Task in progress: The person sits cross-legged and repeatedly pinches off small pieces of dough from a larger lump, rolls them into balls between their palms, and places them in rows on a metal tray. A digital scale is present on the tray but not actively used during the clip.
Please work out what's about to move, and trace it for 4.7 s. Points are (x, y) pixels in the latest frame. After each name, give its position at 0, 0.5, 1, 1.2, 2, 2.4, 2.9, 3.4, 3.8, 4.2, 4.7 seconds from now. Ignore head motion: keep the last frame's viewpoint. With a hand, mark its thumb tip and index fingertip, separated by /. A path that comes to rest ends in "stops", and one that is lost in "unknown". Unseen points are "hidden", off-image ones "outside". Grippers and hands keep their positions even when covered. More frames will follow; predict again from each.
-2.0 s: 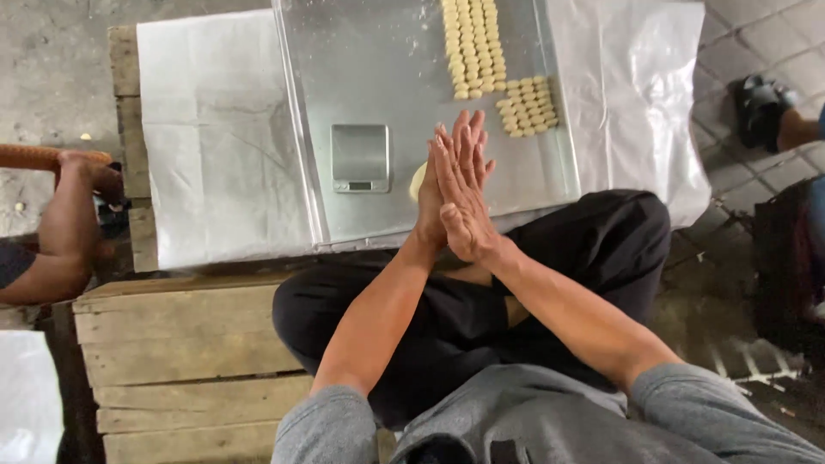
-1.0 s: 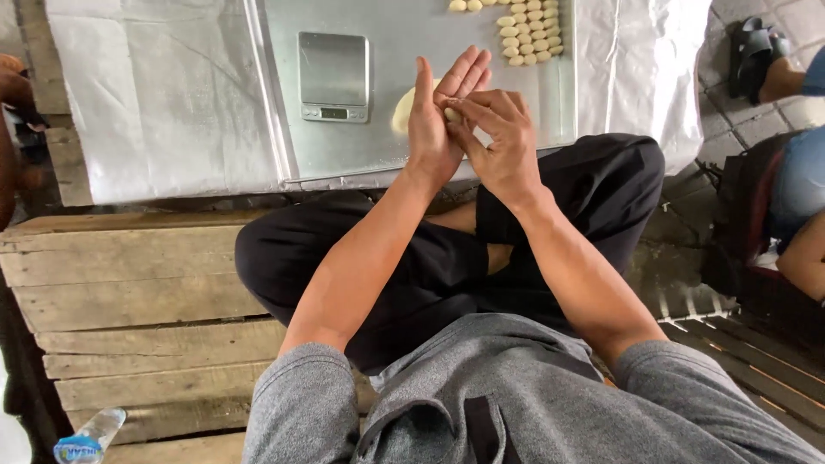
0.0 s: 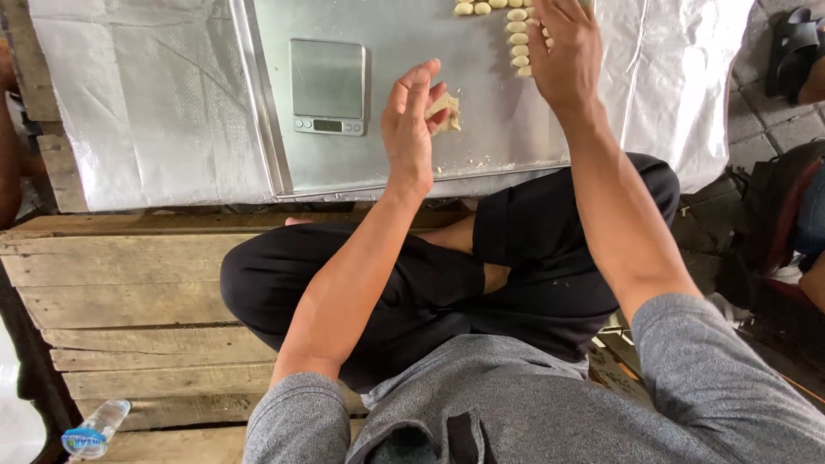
large dough lump: (436, 113) (430, 110) (443, 91) (442, 81) (423, 56) (444, 83) (418, 92) (410, 98) (423, 108) (435, 116) (438, 113)
left hand: (423, 72)/(434, 68) (472, 127)/(437, 71) (463, 74)/(426, 46) (461, 89)/(428, 57) (435, 46)/(402, 14) (448, 63)/(439, 30) (452, 64)/(415, 75) (429, 82)/(416, 79) (458, 87)/(418, 90) (435, 68)/(423, 96) (456, 110)/(428, 88)
right hand: (535, 25)/(535, 30) (479, 132)/(484, 94) stops

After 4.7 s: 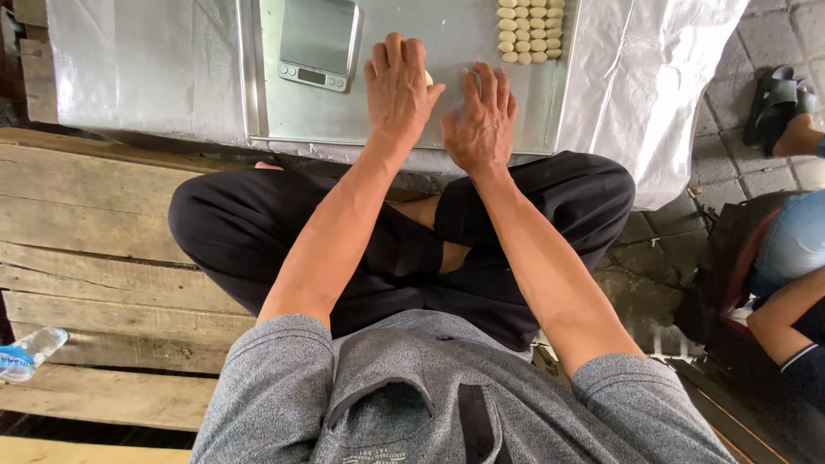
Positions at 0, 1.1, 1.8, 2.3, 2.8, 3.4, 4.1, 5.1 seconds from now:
large dough lump: (418, 79) (411, 57) (406, 73) (413, 77) (414, 51) (409, 76) (422, 57) (412, 39)
left hand: (440, 86)/(413, 55) (441, 46)/(414, 41) (440, 65)/(403, 53) (428, 94)/(409, 44) (435, 64)/(404, 38) (404, 88)/(402, 55) (416, 82)/(426, 50) (431, 57)/(413, 23)
right hand: (456, 113)/(467, 75) (453, 114)/(466, 76) (452, 115)/(465, 76) (451, 115)/(466, 76) (451, 112)/(463, 74) (451, 115)/(465, 76) (438, 64)/(442, 63) (445, 75)/(443, 67)

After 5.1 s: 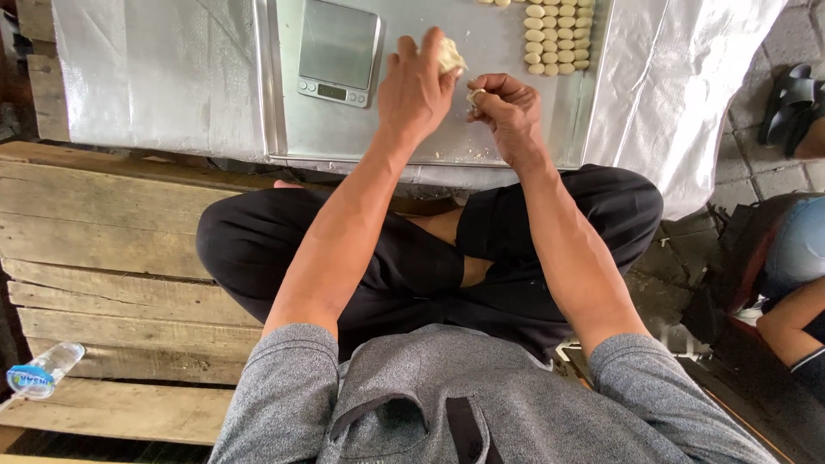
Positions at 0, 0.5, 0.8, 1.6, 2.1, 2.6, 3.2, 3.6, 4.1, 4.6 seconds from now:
large dough lump: (442, 59) (434, 65) (434, 65) (455, 80) (442, 66) stops
small oval dough piece: (476, 97) (480, 76) (403, 28) (352, 41) (352, 41) (352, 41) (434, 107) (487, 150) stops
left hand: (457, 72)/(439, 38) (487, 85)/(481, 67) (398, 30)/(408, 32) (451, 93)/(458, 64) (455, 86)/(445, 48) (453, 67)/(455, 75) (391, 64)/(390, 59) (484, 155)/(483, 144) (481, 141)/(476, 147) (431, 87)/(429, 92)
right hand: (473, 93)/(471, 84) (488, 80)/(490, 71) (493, 75)/(491, 71) (470, 79)/(467, 71) (453, 112)/(454, 114) (486, 98)/(470, 86) (503, 160)/(498, 151) (483, 160)/(490, 143) stops

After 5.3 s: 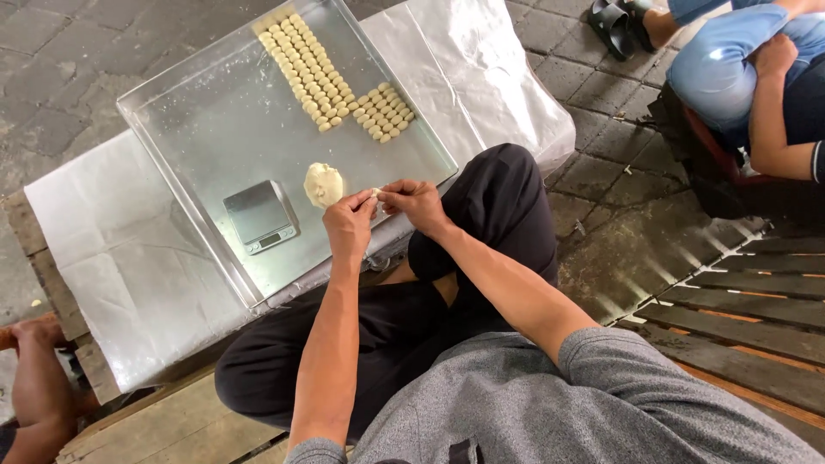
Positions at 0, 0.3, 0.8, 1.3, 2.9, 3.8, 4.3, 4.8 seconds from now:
left hand: (377, 198)/(372, 192) (370, 195)/(365, 194) (368, 195)/(367, 195) (375, 193)/(374, 189) (437, 330)/(444, 284) (510, 397)/(464, 324) (457, 343)/(416, 313) (433, 313)/(418, 254)
right hand: (379, 195)/(382, 191) (374, 205)/(369, 195) (378, 198)/(378, 192) (375, 196)/(377, 191) (463, 338)/(440, 265) (401, 341)/(442, 289) (525, 357)/(503, 299) (376, 288)/(386, 254)

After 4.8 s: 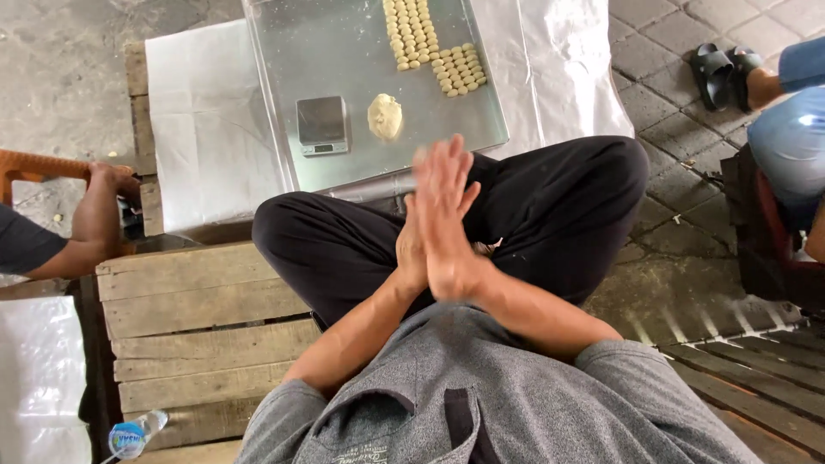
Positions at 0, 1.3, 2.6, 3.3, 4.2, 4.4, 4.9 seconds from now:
small oval dough piece: hidden hidden (411, 84) (429, 84) (485, 92) stops
left hand: (442, 191)/(447, 155) (410, 119)/(417, 110) (414, 83)/(411, 83) (422, 93)/(415, 84) (417, 86)/(419, 88) stops
right hand: (402, 183)/(421, 147) (425, 76)/(419, 59) (431, 65)/(427, 50) (434, 81)/(432, 76) (484, 96)/(484, 84) (485, 99)/(486, 84) (488, 89)/(488, 80)

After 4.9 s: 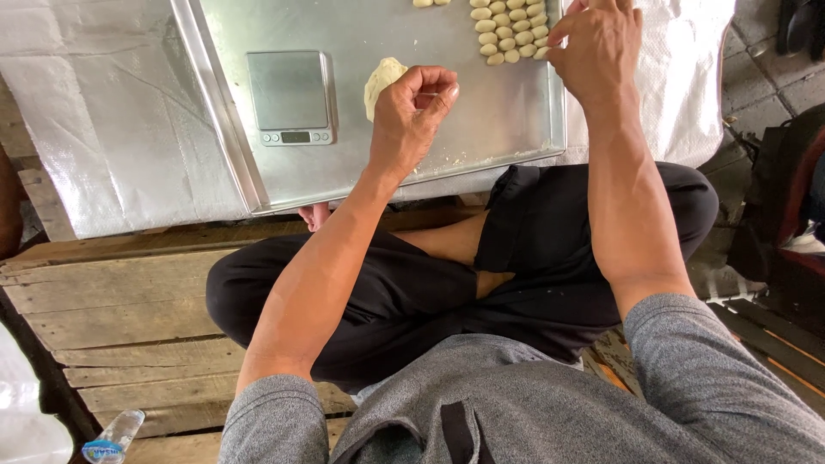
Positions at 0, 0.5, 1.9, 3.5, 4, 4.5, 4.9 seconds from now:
large dough lump: (383, 86) (383, 86) (399, 95) hidden hidden (415, 133) (433, 159)
left hand: (454, 90)/(456, 83) (454, 89)/(456, 83) (437, 78)/(395, 81) unknown
right hand: (545, 50)/(551, 38) (553, 45)/(547, 40) outside (557, 7)/outside unknown

